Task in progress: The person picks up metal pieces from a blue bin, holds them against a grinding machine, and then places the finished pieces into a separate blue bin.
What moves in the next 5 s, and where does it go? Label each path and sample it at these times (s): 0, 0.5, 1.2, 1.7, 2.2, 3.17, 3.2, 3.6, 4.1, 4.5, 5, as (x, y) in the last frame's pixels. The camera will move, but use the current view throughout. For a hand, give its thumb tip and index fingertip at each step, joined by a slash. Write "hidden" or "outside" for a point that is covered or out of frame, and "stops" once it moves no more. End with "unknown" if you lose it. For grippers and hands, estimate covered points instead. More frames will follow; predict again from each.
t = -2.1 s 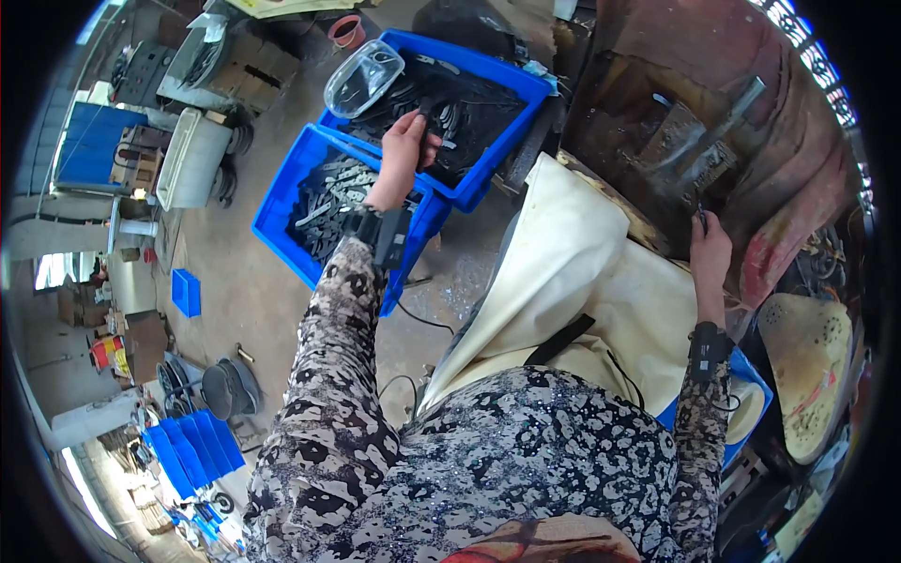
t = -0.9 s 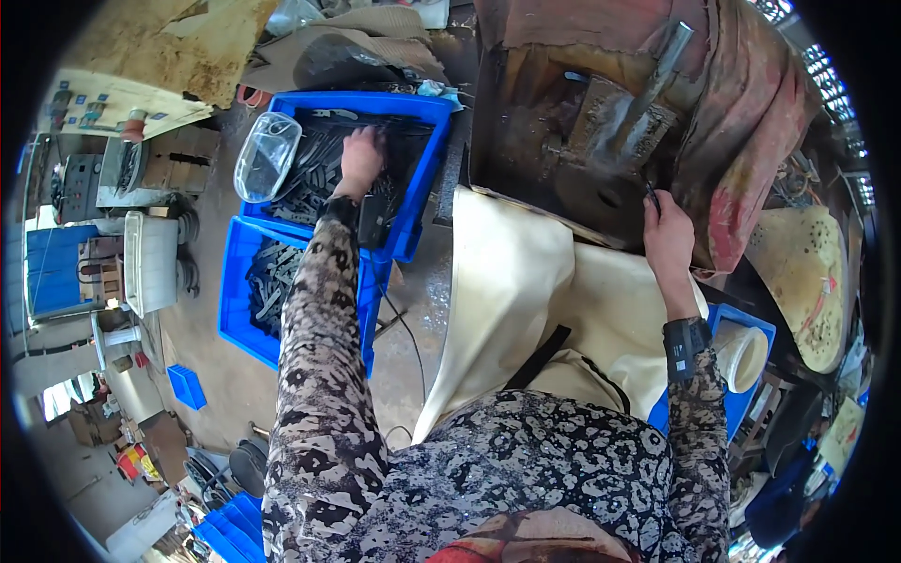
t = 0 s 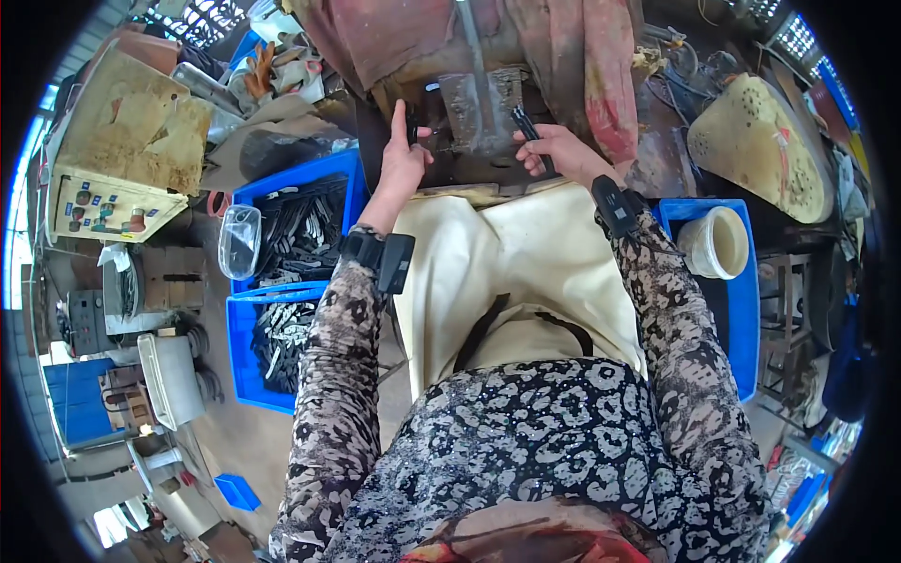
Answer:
bunch of dark metal strips: (531, 137) (539, 134) outside outside outside outside outside outside outside outside outside
dark flat metal strip: (411, 127) (426, 136) (435, 147) stops
left hand: (417, 148)/(412, 113) (427, 156)/(441, 128) (430, 157)/(438, 151) (434, 164)/(441, 157) (433, 165)/(441, 156) (437, 169)/(444, 165) (437, 169)/(443, 165) (439, 169)/(444, 167) (442, 167)/(446, 168) (444, 174)/(448, 174) (437, 169)/(442, 167)
right hand: (526, 144)/(516, 139) (532, 142)/(523, 141) outside unknown

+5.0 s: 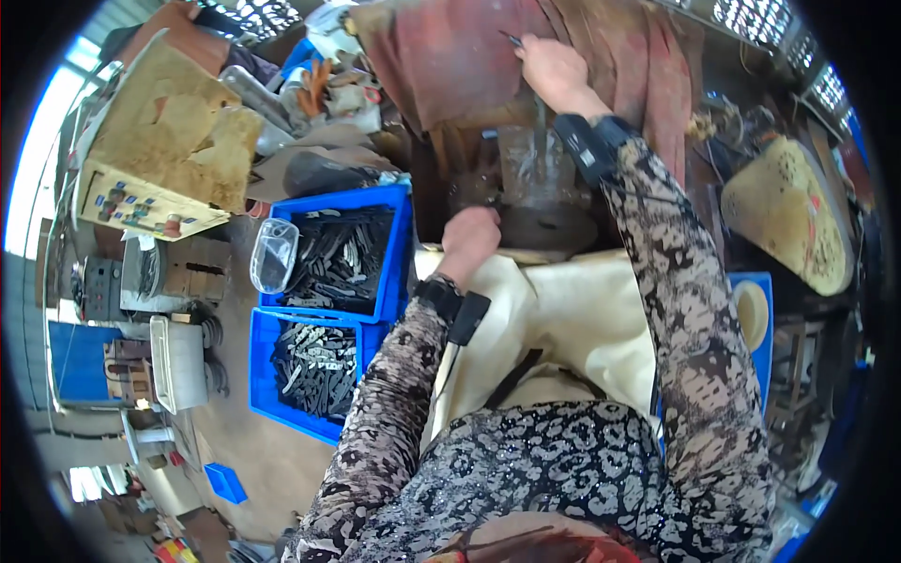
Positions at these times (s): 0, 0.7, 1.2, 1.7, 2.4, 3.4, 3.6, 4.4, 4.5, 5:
bunch of dark metal strips: (515, 41) (524, 43) (555, 165) (570, 305) (577, 202) (575, 254) (567, 309) (548, 323) (552, 324) (545, 72)
dark flat metal strip: (493, 208) (494, 203) (510, 192) (525, 183) (535, 204) (510, 180) (522, 195) (518, 184) (516, 180) (482, 183)
hinged metal grinding fixture with lever handle: (539, 145) (544, 153) (552, 209) (563, 218) (553, 233) (553, 233) (552, 227) (553, 226) (559, 225) (549, 155)
left hand: (489, 227)/(494, 226) (488, 220)/(495, 214) (482, 186)/(485, 181) (492, 201)/(487, 204) (535, 233)/(536, 221) (492, 200)/(503, 186) (496, 199)/(516, 189) (498, 201)/(519, 194) (494, 202)/(516, 193) (475, 216)/(491, 190)
right hand: (521, 53)/(529, 54) (529, 57)/(538, 57) (564, 288)/(558, 267) (558, 307)/(557, 295) (570, 192)/(569, 188) (564, 271)/(563, 264) (553, 325)/(557, 302) (554, 333)/(552, 310) (558, 329)/(556, 304) (539, 88)/(552, 79)

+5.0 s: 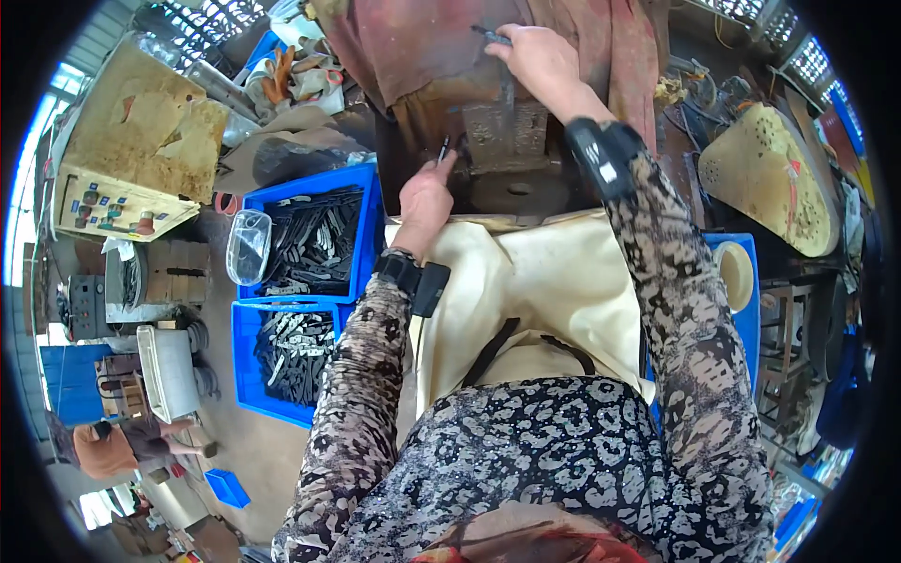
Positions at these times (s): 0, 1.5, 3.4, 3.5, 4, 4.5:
bunch of dark metal strips: (494, 37) (552, 158) (552, 159) (557, 157) (498, 25) (486, 10)
dark flat metal strip: (442, 152) (451, 163) (453, 167) (456, 166) (457, 175) hidden
left hand: (438, 185)/(452, 158) (444, 181)/(451, 175) (445, 183)/(449, 178) (449, 182)/(453, 177) stops
right hand: (489, 51)/(503, 43) (550, 174)/(559, 175) (559, 176)/(562, 175) (563, 170)/(567, 170) (496, 32)/(512, 24) (488, 23)/(501, 19)

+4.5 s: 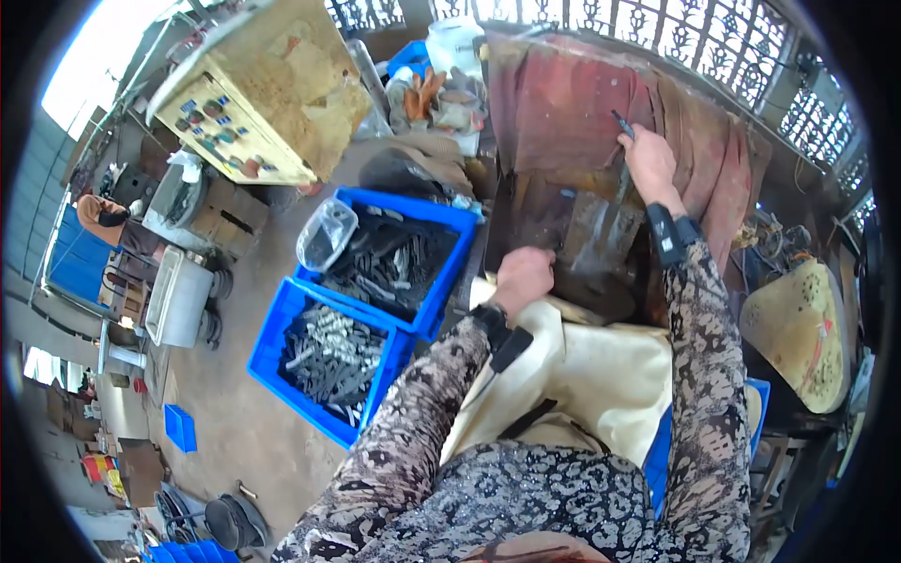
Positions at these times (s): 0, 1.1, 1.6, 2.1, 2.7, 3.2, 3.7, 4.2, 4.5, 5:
bunch of dark metal strips: (625, 127) (616, 139) (615, 136) (620, 139) (626, 133) (631, 136) (635, 137) (633, 130) (647, 156) (601, 349)
hinged metal grinding fixture with lever handle: (611, 221) (609, 234) (608, 235) (610, 239) (600, 228) (608, 231) (610, 232) (610, 225) (615, 222) (609, 280)
left hand: (547, 268)/(549, 266) (543, 279)/(545, 276) (542, 278)/(543, 276) (545, 281)/(548, 279) (551, 275)/(549, 275) (551, 278)/(550, 277) (554, 277)/(551, 276) (556, 273)/(553, 271) (556, 267)/(554, 267) (558, 252)/(559, 248)
right hand: (623, 140)/(633, 140) (617, 150)/(627, 151) (616, 150)/(626, 151) (621, 153)/(630, 154) (624, 142)/(633, 136) (628, 142)/(638, 140) (630, 143)/(640, 139) (628, 139)/(639, 136) (639, 158)/(649, 156) (602, 355)/(607, 339)

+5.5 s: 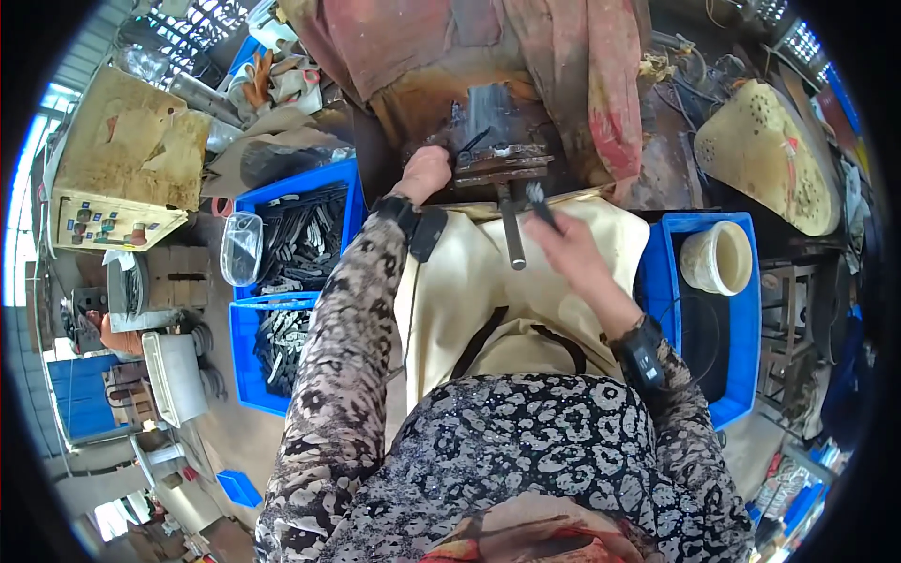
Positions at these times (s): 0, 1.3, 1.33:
bunch of dark metal strips: (542, 208) (533, 261) (531, 261)
dark flat metal strip: (470, 144) (493, 143) (492, 143)
left hand: (445, 163)/(444, 163) (460, 154)/(484, 141) (460, 154)/(484, 141)
right hand: (531, 234)/(527, 228) (516, 276)/(519, 248) (515, 277)/(518, 249)

